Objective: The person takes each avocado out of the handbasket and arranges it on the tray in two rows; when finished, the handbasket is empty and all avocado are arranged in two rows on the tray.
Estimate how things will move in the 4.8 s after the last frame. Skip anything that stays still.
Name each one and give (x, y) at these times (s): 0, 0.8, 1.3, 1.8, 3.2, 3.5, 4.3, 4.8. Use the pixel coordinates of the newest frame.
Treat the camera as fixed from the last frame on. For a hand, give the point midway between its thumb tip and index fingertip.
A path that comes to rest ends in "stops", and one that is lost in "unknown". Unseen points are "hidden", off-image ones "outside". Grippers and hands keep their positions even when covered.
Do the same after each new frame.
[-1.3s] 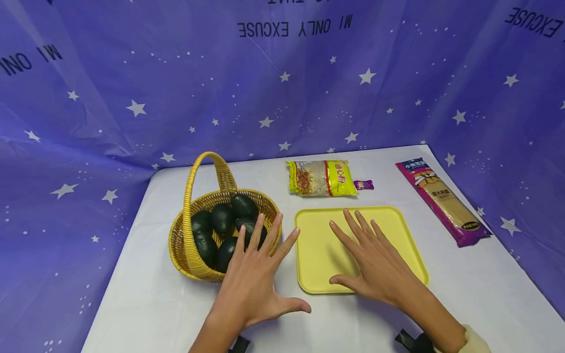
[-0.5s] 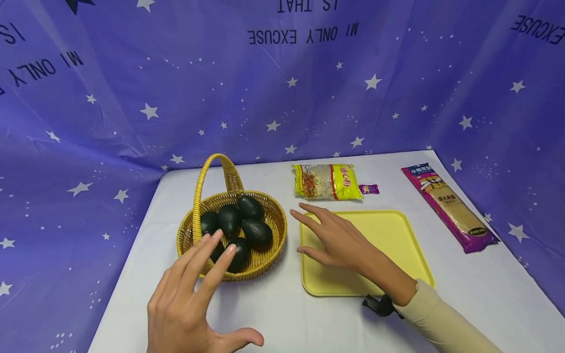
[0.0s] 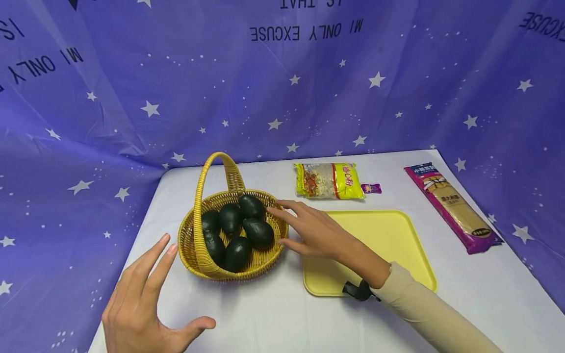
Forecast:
dark green avocado: (259, 233) (259, 233) (254, 228) (253, 229) (257, 226) (259, 223) (267, 216) (277, 211)
left hand: (194, 284) (187, 255) (192, 253) (194, 258) stops
right hand: (271, 228) (246, 225) (242, 232) (245, 238) (249, 232) (251, 229) (258, 220) (267, 214)

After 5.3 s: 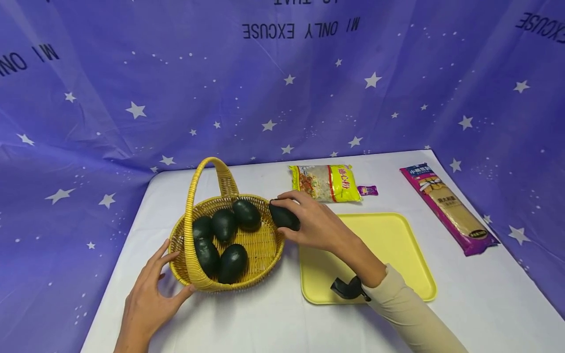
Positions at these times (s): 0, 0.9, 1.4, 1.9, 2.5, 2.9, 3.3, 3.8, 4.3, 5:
dark green avocado: (284, 217) (301, 221) (309, 222) (315, 225) (331, 226) (341, 226) (352, 226) (366, 225) (382, 227) (397, 225)
right hand: (274, 218) (291, 221) (299, 222) (305, 225) (321, 226) (332, 225) (343, 225) (358, 225) (374, 225) (389, 224)

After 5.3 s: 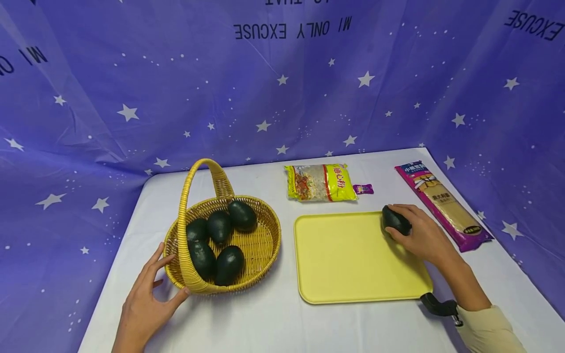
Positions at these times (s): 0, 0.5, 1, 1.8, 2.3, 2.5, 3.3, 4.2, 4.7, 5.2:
dark green avocado: (396, 221) (393, 221) (393, 221) (389, 223) stops
right hand: (389, 220) (389, 220) (390, 221) (388, 222) (385, 223) (383, 223) (365, 220) (333, 220) (316, 223) (296, 227)

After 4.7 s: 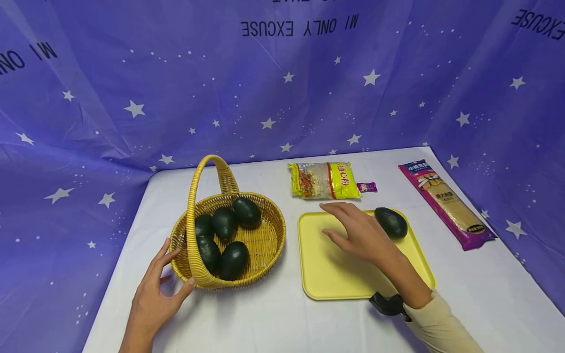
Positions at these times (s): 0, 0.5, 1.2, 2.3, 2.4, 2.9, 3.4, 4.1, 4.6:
right hand: (321, 220) (301, 223) (280, 231) (254, 243) (252, 243) (241, 249) (232, 254) (225, 261) (223, 266)

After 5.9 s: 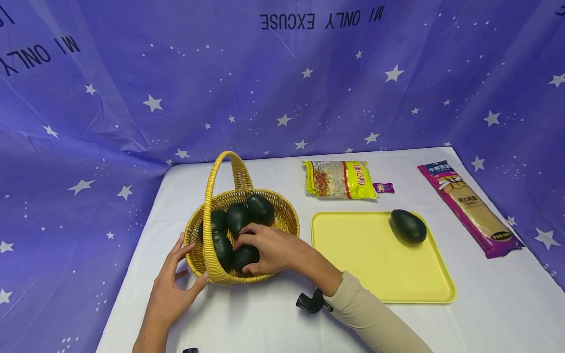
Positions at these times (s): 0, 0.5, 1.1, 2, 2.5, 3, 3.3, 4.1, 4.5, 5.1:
dark green avocado: (246, 258) (252, 253) (248, 259) (244, 260) (248, 256) (256, 247) (264, 241) (283, 233) (288, 231) (301, 232)
right hand: (237, 263) (244, 257) (240, 259) (235, 267) (238, 262) (249, 252) (258, 246) (276, 241) (282, 239) (295, 240)

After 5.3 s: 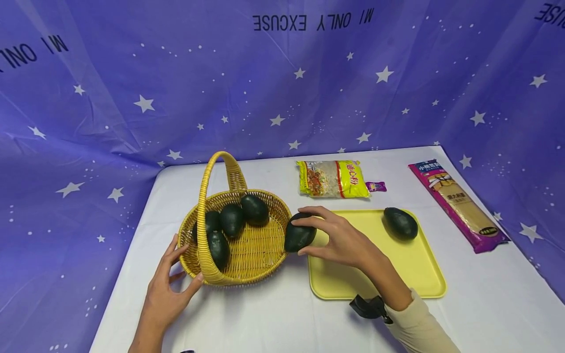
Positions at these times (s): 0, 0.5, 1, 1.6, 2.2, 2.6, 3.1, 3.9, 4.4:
dark green avocado: (299, 232) (309, 240) (316, 250) (324, 262) (328, 270) (326, 271) stops
right hand: (295, 241) (304, 247) (311, 258) (318, 271) (323, 281) (322, 281) (321, 281) (317, 259) (305, 251)

